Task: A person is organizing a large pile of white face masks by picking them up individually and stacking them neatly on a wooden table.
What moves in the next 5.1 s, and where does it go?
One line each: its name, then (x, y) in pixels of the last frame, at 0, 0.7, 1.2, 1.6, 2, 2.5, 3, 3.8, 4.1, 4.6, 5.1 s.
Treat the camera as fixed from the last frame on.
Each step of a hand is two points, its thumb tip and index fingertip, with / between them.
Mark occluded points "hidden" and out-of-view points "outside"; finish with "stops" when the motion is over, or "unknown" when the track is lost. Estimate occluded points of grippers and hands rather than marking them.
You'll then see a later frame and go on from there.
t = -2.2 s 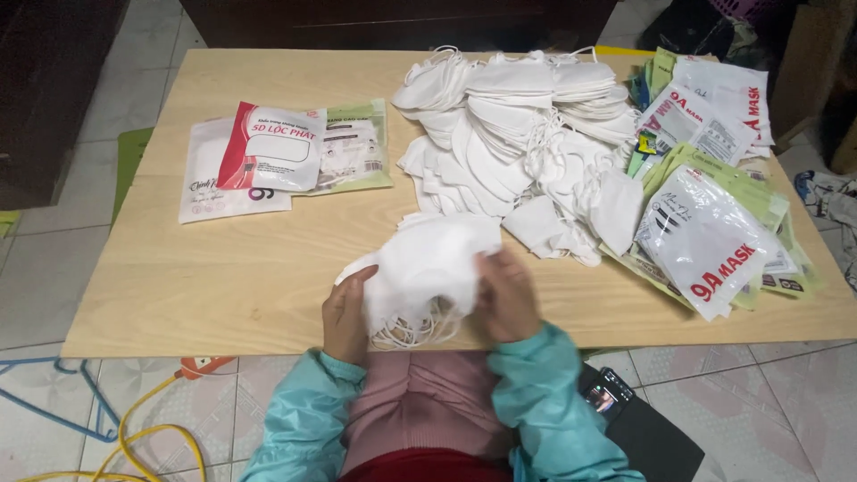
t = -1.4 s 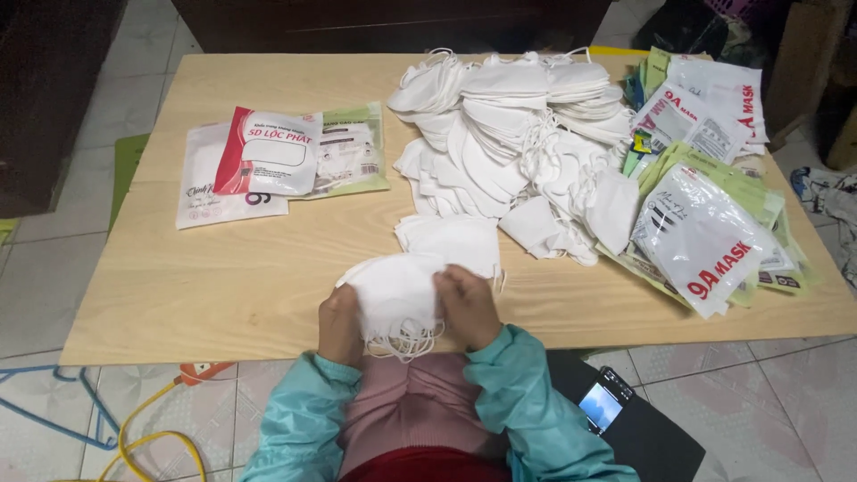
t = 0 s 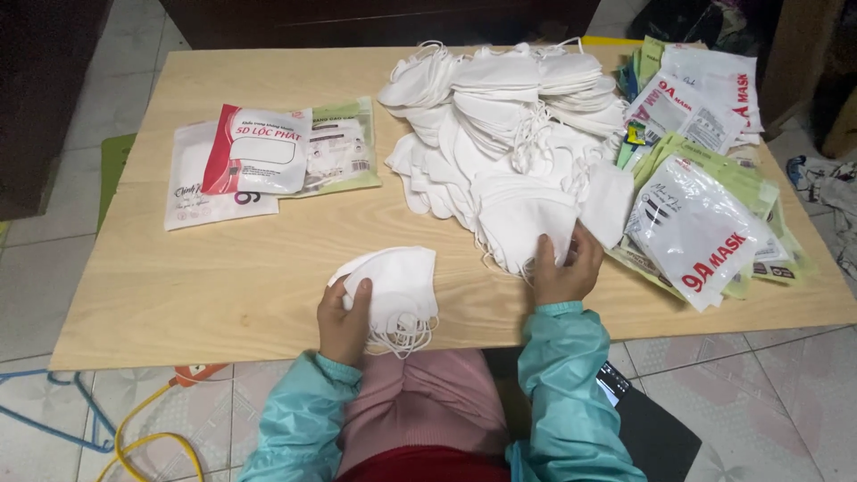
stack of white face masks: (394, 288) (408, 285) (431, 269) (425, 265) (432, 269) (434, 266) (423, 262) (426, 267) (430, 265) stops
white face mask: hidden hidden (522, 224) (543, 222) (435, 254) (434, 256) hidden hidden hidden hidden hidden
white face mask: hidden hidden hidden hidden hidden (525, 223) (496, 232) hidden hidden hidden hidden
white face mask: hidden hidden hidden hidden hidden hidden hidden (524, 223) (551, 211) (431, 261) hidden
left hand: (367, 280)/(365, 274) (390, 276)/(387, 269) (408, 252)/(411, 246) (400, 248)/(400, 242) (401, 255)/(399, 238) (394, 252)/(399, 243) (391, 252)/(397, 242) (415, 267)/(363, 229) (402, 263)/(389, 240) (403, 263)/(405, 258) (402, 269)/(405, 248)
right hand: (541, 234)/(573, 222) (445, 281)/(447, 276) (534, 243)/(562, 233) (554, 245)/(567, 251) (465, 263)/(479, 263) (481, 260)/(469, 260) (507, 256)/(514, 267) (529, 241)/(561, 227) (567, 235)/(570, 241) (505, 250)/(512, 239) (551, 240)/(569, 231)

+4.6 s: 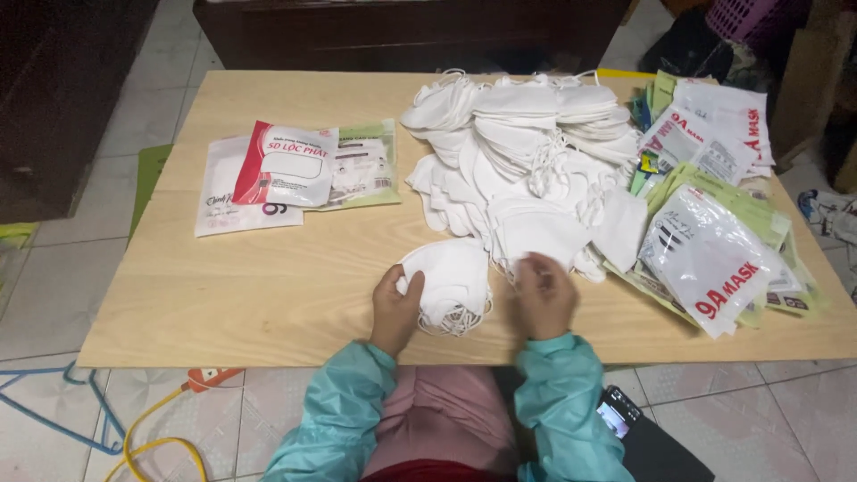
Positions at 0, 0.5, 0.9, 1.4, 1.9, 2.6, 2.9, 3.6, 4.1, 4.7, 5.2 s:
white face mask: hidden (542, 239) (534, 253) (447, 272) hidden hidden hidden hidden hidden hidden hidden
white face mask: hidden hidden hidden (533, 235) (536, 239) (449, 271) hidden hidden hidden hidden hidden
white face mask: hidden hidden hidden hidden hidden hidden hidden hidden (533, 234) (558, 241) (447, 269)
left hand: (421, 274)/(423, 269) (421, 279)/(424, 259) (413, 268)/(422, 261) (415, 269)/(419, 263) (416, 271)/(403, 243) (425, 272)/(428, 281) (431, 277)/(420, 288) (421, 271)/(420, 260) (429, 282)/(425, 275) stops
right hand: (521, 266)/(528, 256) (566, 258)/(584, 250) (570, 263)/(576, 256) (548, 257)/(563, 246) (554, 255)/(572, 247) (539, 257)/(567, 240) (555, 258)/(574, 251) (477, 271)/(486, 260) (554, 253)/(579, 241) (588, 259)/(593, 249) (479, 277)/(477, 261)

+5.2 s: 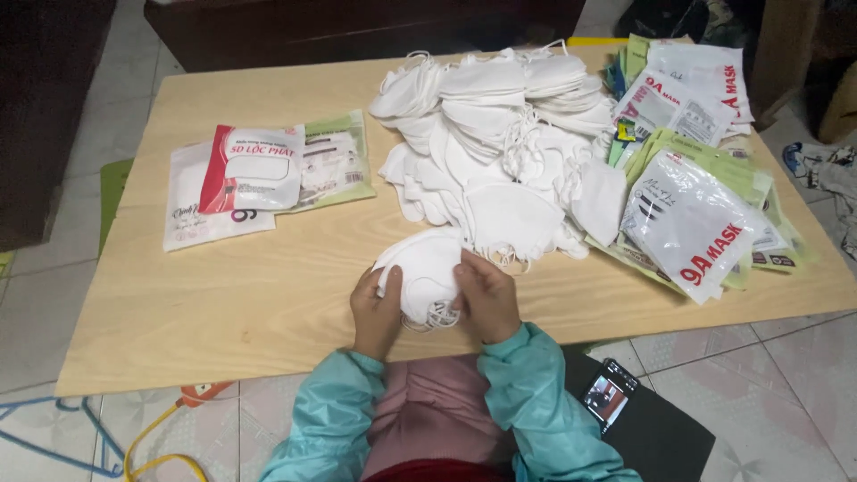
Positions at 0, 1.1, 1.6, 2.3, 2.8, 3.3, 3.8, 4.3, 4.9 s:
white face mask: (512, 217) (441, 264) (429, 266) hidden hidden hidden hidden hidden hidden
white face mask: hidden hidden hidden hidden (499, 219) (521, 208) (431, 267) hidden hidden
white face mask: hidden hidden hidden hidden hidden hidden hidden (494, 219) (454, 253)
right hand: (459, 271)/(457, 255) (489, 251)/(494, 247) (534, 239)/(569, 222) (471, 267)/(473, 260) (531, 224)/(544, 213) (577, 212)/(579, 213) (489, 241)/(492, 228) (520, 224)/(526, 218) (503, 237)/(499, 232)

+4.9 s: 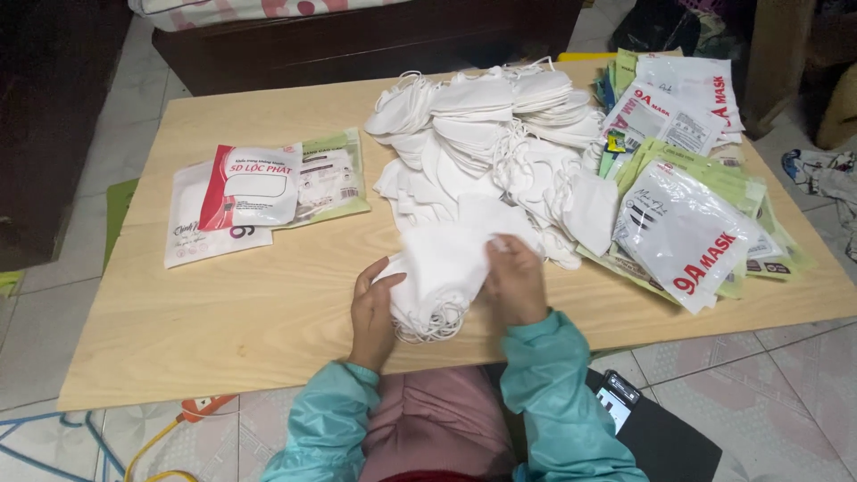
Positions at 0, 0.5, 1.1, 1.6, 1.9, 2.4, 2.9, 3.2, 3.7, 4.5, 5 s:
stack of white face masks: (426, 292) (429, 287) (431, 295) (425, 286) (432, 273) (505, 230) (502, 229) stops
thin stack of white face masks: hidden (487, 230) (402, 282) (347, 303) (392, 294) (397, 295) (404, 300) (407, 297) (395, 292) (405, 299) (401, 298)
white face mask: (446, 261) (427, 279) hidden hidden hidden hidden hidden hidden hidden hidden hidden
left hand: (386, 283)/(406, 276) (396, 282)/(399, 276) (345, 282)/(362, 274) (330, 309)/(346, 293) (381, 288)/(387, 275) (390, 290)/(367, 276) (382, 295)/(385, 276) (384, 294)/(381, 272) (357, 288)/(332, 268) (384, 302)/(393, 286) (369, 296)/(387, 292)
right hand: (494, 244)/(490, 240) (508, 243)/(525, 228) (454, 267)/(457, 256) (447, 280)/(462, 255) (435, 291)/(471, 238) (509, 246)/(563, 220) (511, 245)/(544, 221) (518, 240)/(532, 234) (423, 285)/(427, 279) (520, 248)/(540, 225) (429, 291)/(438, 282)

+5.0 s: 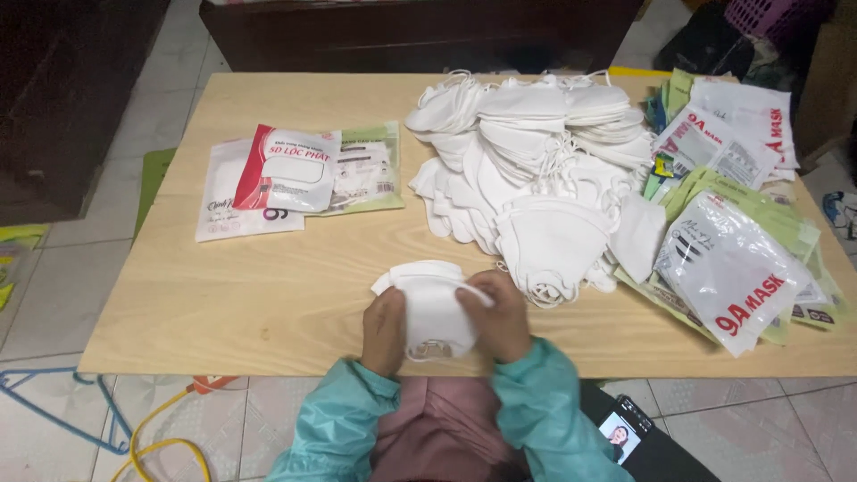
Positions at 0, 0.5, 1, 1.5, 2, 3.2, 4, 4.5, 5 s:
thin stack of white face masks: (426, 297) (434, 302) (427, 302) (431, 309) (433, 309) (437, 312) (442, 306) stops
white face mask: hidden (553, 245) (507, 280) (434, 307) hidden hidden hidden hidden hidden
white face mask: hidden hidden hidden hidden (533, 249) (538, 253) (443, 300) hidden hidden
white face mask: hidden hidden hidden hidden hidden hidden (539, 242) (517, 263) (445, 296)
left hand: (394, 292)/(412, 290) (409, 292)/(390, 256) (396, 286)/(409, 275) (404, 298)/(404, 284) (403, 294)/(412, 277) (412, 295)/(418, 281) (416, 298)/(421, 282) (403, 285)/(421, 281) (414, 297)/(411, 274)
right hand: (456, 294)/(466, 286) (561, 251)/(595, 222) (548, 269)/(550, 261) (542, 257)/(553, 244) (561, 247)/(565, 246) (565, 268)/(574, 265) (549, 256)/(583, 240) (552, 281)/(551, 281) (540, 274)/(559, 260)

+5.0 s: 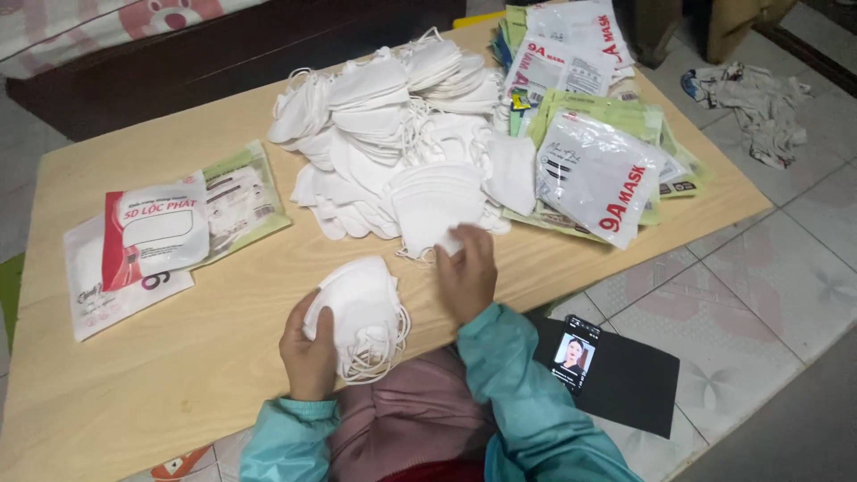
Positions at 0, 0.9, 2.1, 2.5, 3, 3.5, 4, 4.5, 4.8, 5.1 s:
white face mask: hidden (427, 219) (423, 213) (424, 216) (369, 277) (361, 306) hidden hidden hidden hidden
white face mask: hidden hidden hidden hidden hidden (449, 225) (443, 236) (359, 297) (368, 308) hidden
left hand: (327, 316)/(318, 294) (321, 310)/(324, 297) (328, 314)/(329, 301) (328, 311)/(330, 299) (298, 301)/(319, 298) (328, 309)/(325, 298) (336, 309)/(329, 285) (323, 309)/(326, 297) (330, 311)/(330, 300) (332, 309)/(331, 300)
right hand: (440, 249)/(451, 231) (449, 224)/(458, 219) (440, 225)/(460, 193) (438, 221)/(460, 193) (397, 281)/(404, 251) (437, 247)/(447, 229) (456, 235)/(466, 222) (375, 307)/(382, 279) (430, 221)/(445, 186) (452, 210)/(458, 192)

